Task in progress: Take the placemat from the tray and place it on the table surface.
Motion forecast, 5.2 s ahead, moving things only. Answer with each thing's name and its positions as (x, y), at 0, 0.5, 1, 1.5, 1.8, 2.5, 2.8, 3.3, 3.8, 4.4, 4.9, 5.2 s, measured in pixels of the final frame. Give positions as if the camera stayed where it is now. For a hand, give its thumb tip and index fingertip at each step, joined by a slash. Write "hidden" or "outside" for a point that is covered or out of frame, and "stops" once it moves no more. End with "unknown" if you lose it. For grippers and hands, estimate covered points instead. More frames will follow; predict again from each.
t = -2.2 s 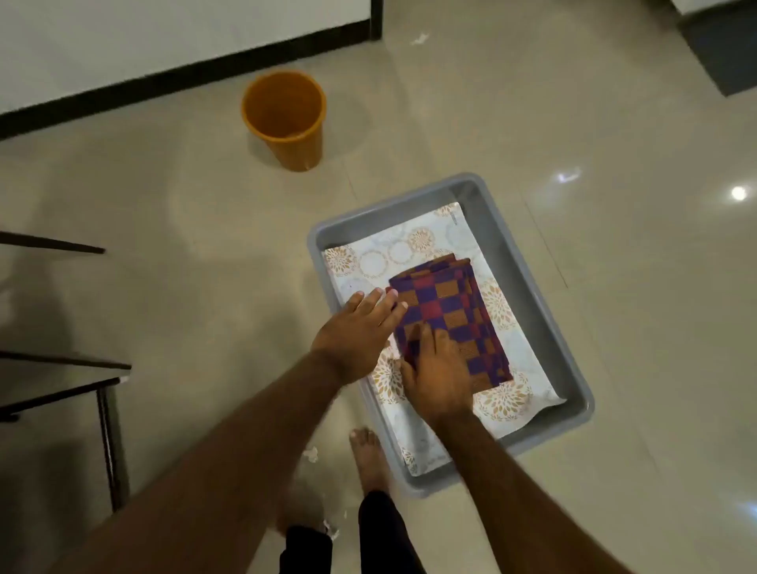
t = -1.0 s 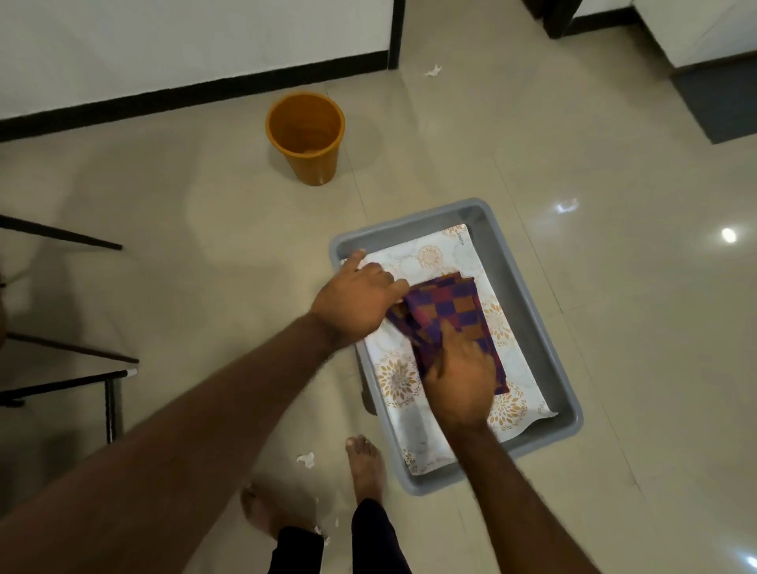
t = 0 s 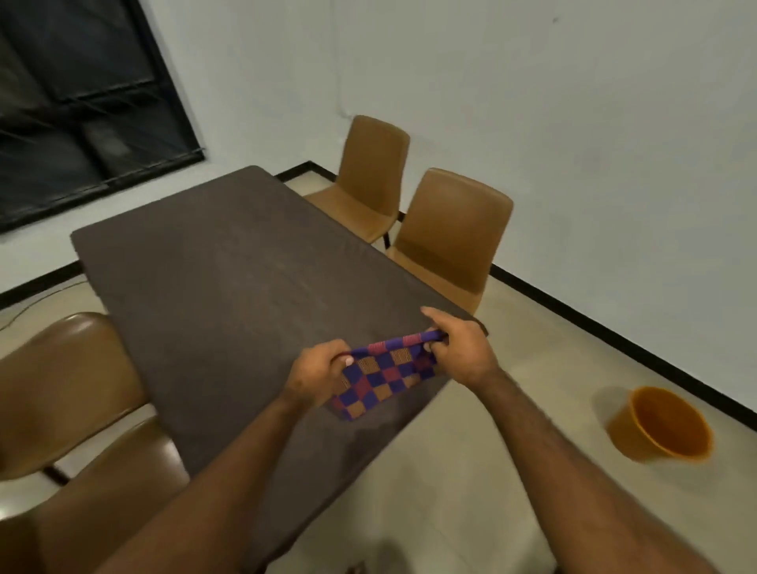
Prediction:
purple and orange checkered placemat: (381, 373) (307, 415) (301, 413) (293, 410) (285, 411) (283, 368) (299, 392) (299, 402) (301, 402) (299, 409) (287, 384) (211, 282)
left hand: (352, 356)/(343, 368) (263, 400)/(263, 404) (300, 486)/(292, 461) (258, 411)/(262, 415) (248, 390)/(255, 394) (237, 431)/(242, 418) (214, 409)/(214, 408) (301, 459)/(293, 448) (312, 468)/(304, 454) (280, 440)/(280, 440) (213, 353)/(211, 354) (120, 228)/(121, 235)
right hand: (432, 342)/(425, 309) (336, 366)/(329, 334) (317, 452)/(302, 424) (299, 428)/(300, 396) (293, 414)/(291, 376) (299, 327)/(302, 294) (336, 339)/(348, 315) (334, 437)/(317, 416) (336, 442)/(314, 425) (349, 399)/(340, 400) (296, 297)/(296, 298) (239, 194)/(236, 200)

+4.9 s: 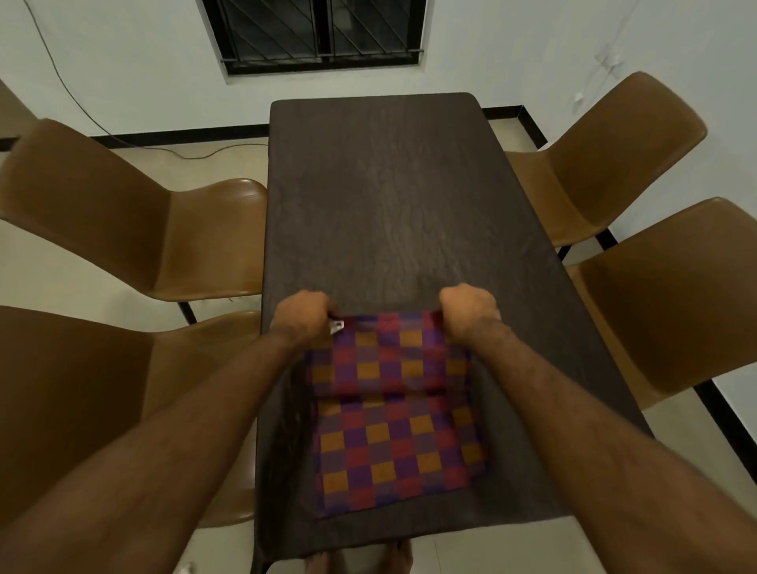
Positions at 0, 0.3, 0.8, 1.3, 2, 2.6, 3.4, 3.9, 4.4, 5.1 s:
purple and orange checkered placemat: (393, 402) (374, 258) (370, 155) (351, 291) (363, 342) (363, 349) (346, 333) stops
left hand: (337, 313)/(334, 310) (313, 135)/(311, 142) (283, 141)/(290, 140) (315, 387)/(321, 381) (313, 474)/(318, 462) (320, 490)/(317, 483) (547, 475)/(547, 405) outside outside outside
right hand: (453, 303)/(451, 301) (462, 145)/(453, 151) (464, 147)/(450, 138) (428, 373)/(415, 349) (441, 466)/(434, 449) (442, 477)/(434, 461) (592, 529)/(639, 492) outside outside outside

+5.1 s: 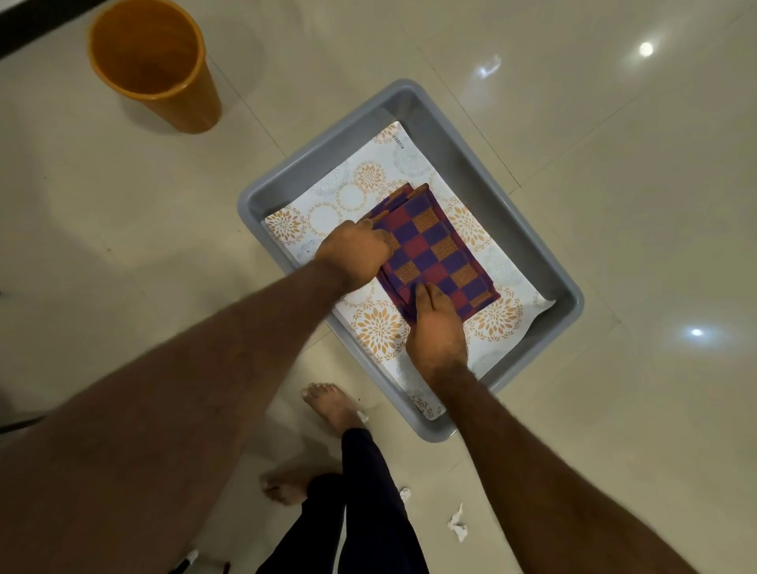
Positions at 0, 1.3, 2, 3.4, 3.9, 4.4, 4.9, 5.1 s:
purple and orange checkered placemat: (428, 258) hidden outside outside hidden hidden outside outside

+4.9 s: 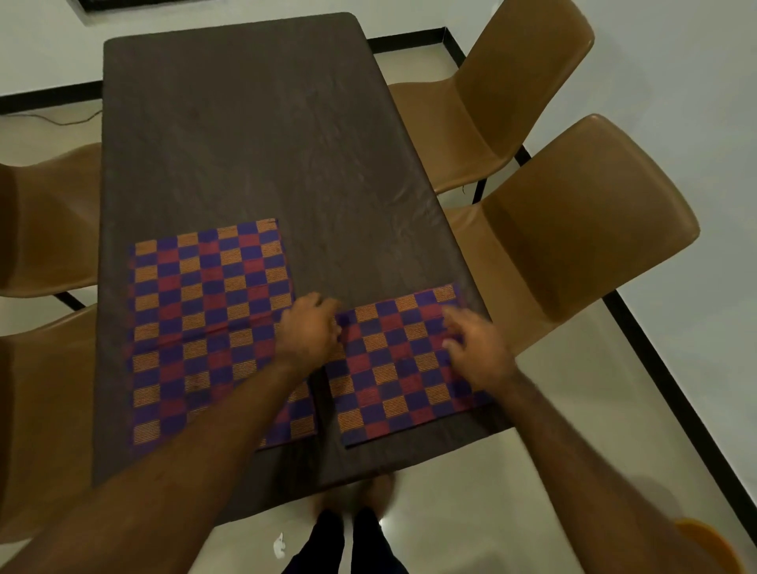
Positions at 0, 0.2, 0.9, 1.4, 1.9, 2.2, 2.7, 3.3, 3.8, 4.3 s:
purple and orange checkered placemat: (405, 361) (403, 358) (403, 352) (405, 353) (403, 360) (403, 357) (345, 32) (362, 227) (376, 267) (383, 290)
left hand: (338, 327)/(341, 315) (371, 380)/(368, 374) (388, 430)/(384, 411) (375, 404)/(376, 405) (367, 369)/(370, 369) (326, 267)/(330, 272) outside (342, 299)/(346, 301) (365, 368)/(366, 369) (365, 403)/(371, 387)
right hand: (441, 348)/(438, 313) (418, 416)/(406, 370) (410, 421)/(396, 379) (413, 408)/(399, 372) (440, 386)/(421, 361) (447, 266)/(450, 269) outside (445, 264)/(438, 258) (475, 331)/(468, 327) (480, 365)/(480, 356)

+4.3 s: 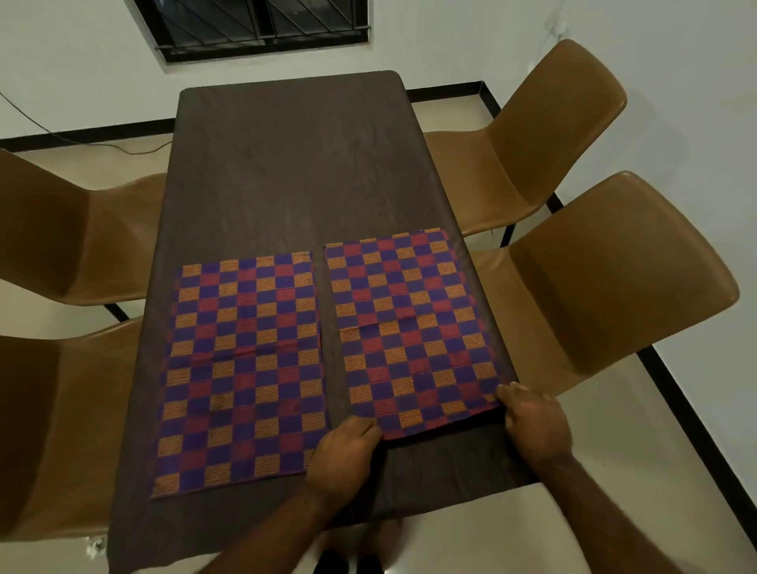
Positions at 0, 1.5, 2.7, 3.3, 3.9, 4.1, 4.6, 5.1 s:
purple and orange checkered placemat: (406, 325) (416, 346) stops
left hand: (379, 441)/(387, 425) (333, 447)/(321, 403) outside outside outside outside outside outside
right hand: (499, 414)/(499, 403) (408, 449)/(413, 419) outside outside outside outside outside outside

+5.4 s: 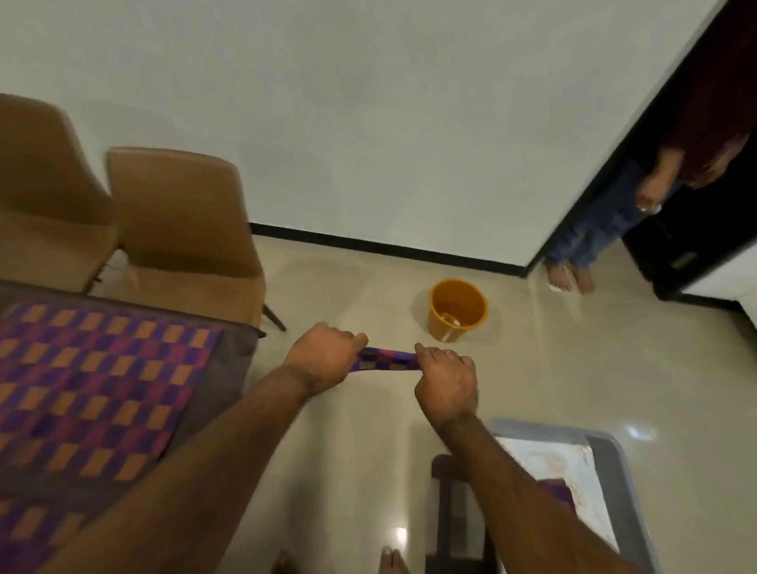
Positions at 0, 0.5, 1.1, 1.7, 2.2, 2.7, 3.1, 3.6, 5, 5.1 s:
purple and orange checkered placemat: (387, 359) (61, 355) outside (39, 421) (42, 417) outside outside outside outside outside
left hand: (349, 355)/(354, 349) outside outside (18, 470)/(8, 444) (23, 459)/(23, 455) outside outside outside outside outside
right hand: (428, 375)/(419, 348) (118, 349)/(106, 332) (4, 369)/outside (62, 398)/(34, 392) (71, 436)/(37, 416) outside outside (10, 397)/outside outside outside

